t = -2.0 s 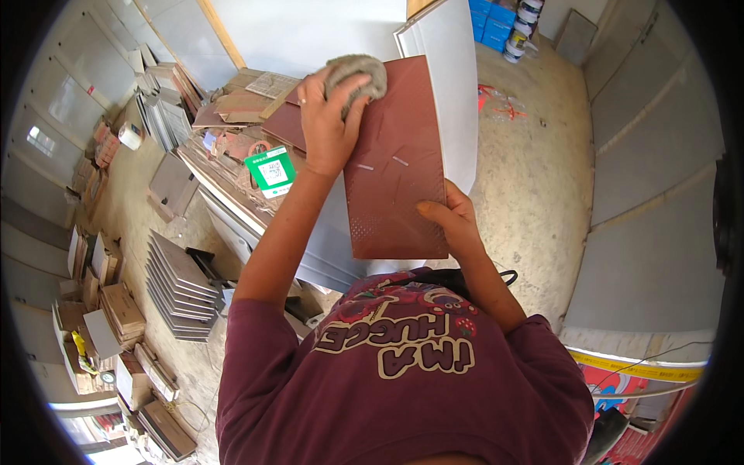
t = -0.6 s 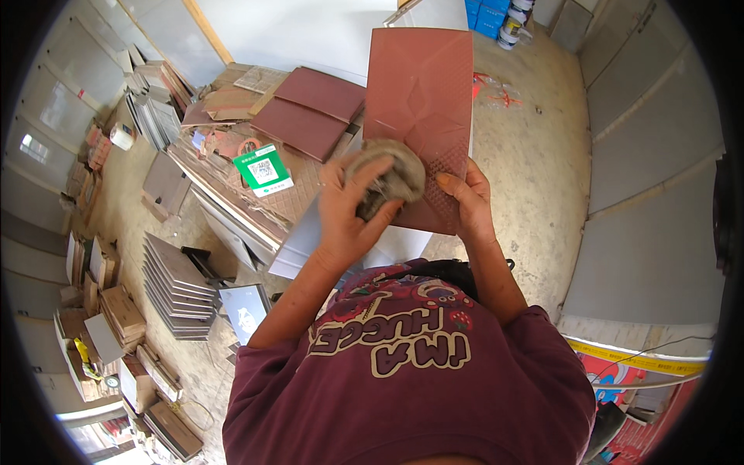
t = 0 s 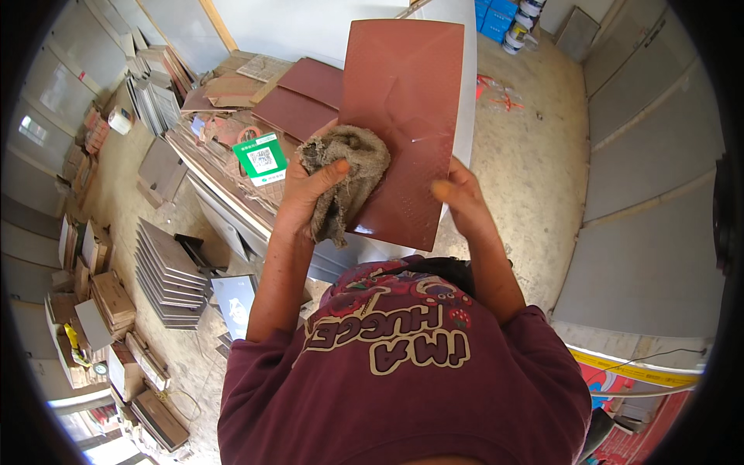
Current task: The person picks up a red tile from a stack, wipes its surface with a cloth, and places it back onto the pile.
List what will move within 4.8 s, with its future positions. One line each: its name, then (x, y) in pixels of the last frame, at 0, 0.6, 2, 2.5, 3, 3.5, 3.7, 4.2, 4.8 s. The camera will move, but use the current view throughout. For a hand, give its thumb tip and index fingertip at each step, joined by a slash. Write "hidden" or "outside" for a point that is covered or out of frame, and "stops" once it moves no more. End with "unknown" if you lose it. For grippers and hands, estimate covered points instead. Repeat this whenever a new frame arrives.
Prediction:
red rectangular tile: (401, 130) (422, 149) (444, 129) (453, 118) (448, 121) (450, 135) (456, 141) (426, 162) (397, 149)
gray-brown cloth: (345, 177) (361, 180) (368, 143) (382, 189) (388, 183) (357, 181) (344, 189) (354, 239) hidden
left hand: (350, 162)/(341, 125) (363, 171)/(357, 141) (357, 158)/(350, 132) (372, 204)/(369, 178) (384, 201)/(387, 175) (341, 181)/(331, 153) (313, 177)/(304, 158) (351, 163)/(374, 166) (368, 176)/(379, 160)
right hand: (436, 183)/(422, 151) (465, 135)/(448, 126) (486, 141)/(471, 135) (504, 136)/(493, 122) (489, 142)/(478, 132) (505, 146)/(492, 129) (524, 143)/(511, 123) (486, 132)/(468, 122) (447, 144)/(425, 144)

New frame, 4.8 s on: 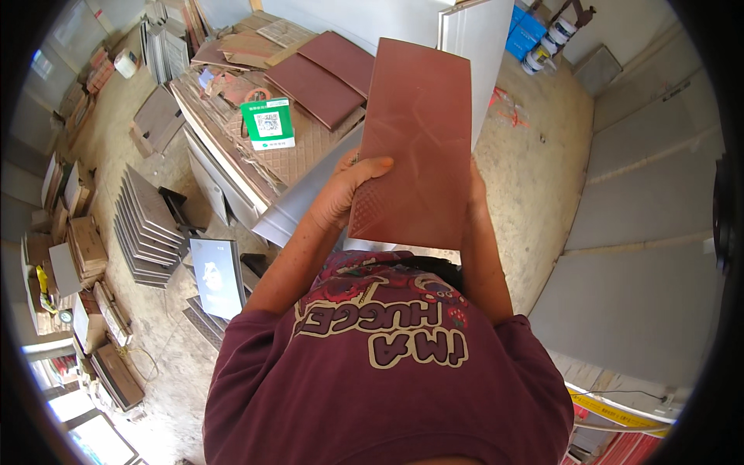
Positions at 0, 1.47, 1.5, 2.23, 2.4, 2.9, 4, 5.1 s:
red rectangular tile: (416, 139) (392, 119) (393, 103) (401, 159) (390, 139) (343, 81) (321, 89) (318, 99)
gray-brown cloth: hidden (425, 168) (409, 168) (452, 127) (468, 146) (515, 188) (526, 220) (524, 214)
left hand: (387, 160)/(398, 147) (382, 172)/(390, 158) (384, 175)/(392, 161) (383, 188)/(394, 173) (370, 161)/(382, 150) (335, 82)/(336, 78) (328, 93)/(324, 90) (318, 112)/(314, 113)
right hand: (464, 146)/(440, 142) (442, 176)/(450, 143) (415, 178)/(421, 147) (467, 107)/(473, 103) (490, 125)/(486, 121) (545, 171)/(542, 159) (556, 209)/(554, 195) (553, 204)/(549, 191)

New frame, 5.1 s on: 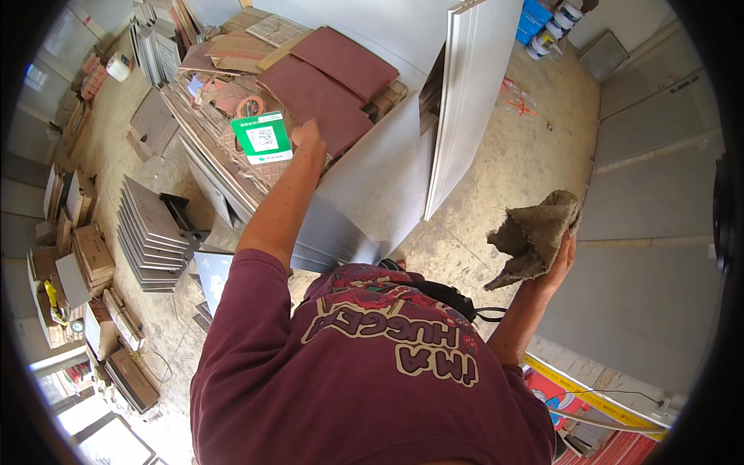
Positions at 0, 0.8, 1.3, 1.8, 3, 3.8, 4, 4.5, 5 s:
red rectangular tile: (314, 102) (310, 103) (315, 102) (313, 100) (307, 88) stops
gray-brown cloth: (536, 237) (531, 232) (530, 232) (532, 235) (532, 235) (512, 222) (503, 214) (434, 121) outside
left hand: (315, 117)/(311, 118) (325, 132)/(315, 133) (335, 162)/(339, 129) (346, 154)/(360, 135) (339, 133)/(357, 111) (342, 141)/(344, 112) (313, 154)/(309, 125) (224, 203)/(221, 187) (210, 211)/(209, 199)
right hand: (567, 229)/(563, 213) (563, 221)/(560, 207) (561, 220)/(558, 205) (562, 226)/(560, 211) (564, 223)/(561, 208) (544, 207)/(539, 192) (533, 195)/(530, 180) (460, 91)/(454, 76) outside

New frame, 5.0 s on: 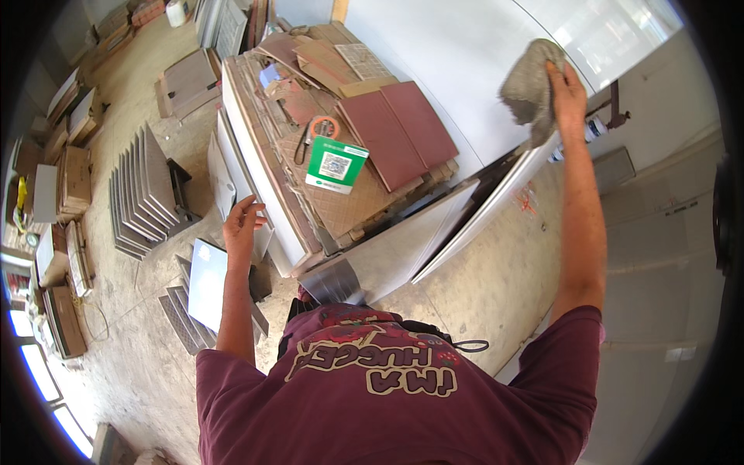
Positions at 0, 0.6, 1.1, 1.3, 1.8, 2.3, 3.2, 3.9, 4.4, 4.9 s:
gray-brown cloth: (532, 87) (558, 102) (566, 103) (567, 107) (568, 107) (564, 105) (558, 100) (533, 113) (451, 253) (503, 218)
red rectangular tile: (282, 52) (282, 52) (282, 52) (282, 52) (282, 54) (291, 68) (256, 72) (338, 134) (493, 231) (496, 294)
left hand: (252, 210)/(253, 197) (274, 147)/(276, 140) (303, 97)/(306, 98) (313, 93)/(314, 95) (314, 86)/(313, 90) (297, 89)/(299, 93) (244, 96)/(251, 94) (302, 193)/(311, 177) (432, 271)/(442, 263) (439, 302)/(446, 299)
right hand: (550, 65)/(548, 59) (573, 74)/(573, 70) (582, 83)/(581, 78) (585, 85)/(583, 80) (583, 85)/(581, 80) (581, 83)/(581, 78) (574, 80)/(576, 75) (557, 91)/(554, 85) (461, 260)/(466, 239) (514, 211)/(524, 193)

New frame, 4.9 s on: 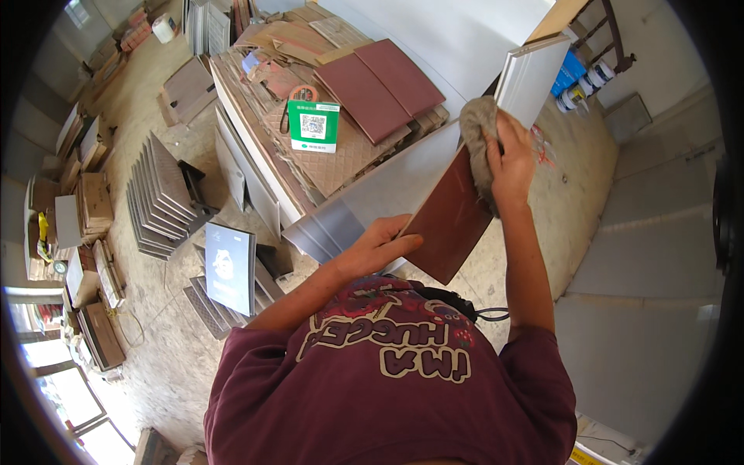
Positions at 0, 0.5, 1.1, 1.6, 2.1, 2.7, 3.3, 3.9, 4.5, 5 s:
gray-brown cloth: (479, 142) (523, 172) (438, 193) (477, 160) (466, 189) (483, 211) (471, 216) (481, 218) (403, 201) (471, 203)
red rectangular tile: (456, 209) (449, 189) (451, 168) (444, 188) (431, 164) (445, 153) (411, 174) (370, 152) (365, 147) (335, 135)
left hand: (418, 238)/(429, 237) (394, 235)/(410, 224) (398, 222)/(412, 212) (402, 234)/(417, 223) (391, 217)/(404, 201) (401, 219)/(416, 202) (403, 167)/(413, 161) (367, 160)/(372, 148) (376, 161)/(385, 156) (324, 145)/(333, 137)
right hand: (490, 133)/(496, 111) (538, 148)/(545, 143) (447, 203)/(458, 181) (486, 152)/(497, 137) (471, 188)/(486, 170) (481, 197)/(481, 181) (464, 212)/(462, 187) (477, 214)/(480, 191) (406, 222)/(418, 182) (479, 208)/(492, 186)

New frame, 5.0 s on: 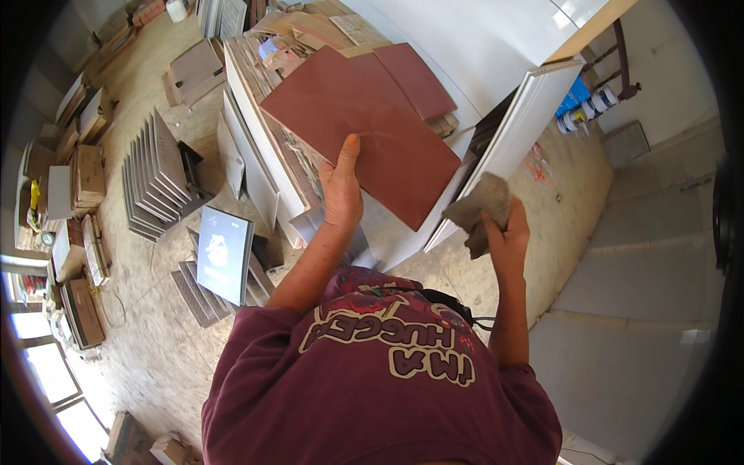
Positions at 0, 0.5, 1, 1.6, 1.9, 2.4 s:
gray-brown cloth: (480, 209) (414, 215) (467, 195) (426, 183) (425, 187) (428, 199)
red rectangular tile: (363, 128) (379, 146) (406, 169) (408, 162) (410, 160) (411, 153)
left hand: (349, 136)/(356, 130) (379, 166)/(381, 159) (410, 191)/(418, 186) (412, 191)/(420, 187) (417, 193)/(421, 184) (394, 170)/(405, 161)
right hand: (487, 215)/(501, 195) (421, 232)/(428, 192) (468, 184)/(478, 173) (426, 204)/(443, 170) (414, 220)/(439, 173) (500, 213)/(502, 192)

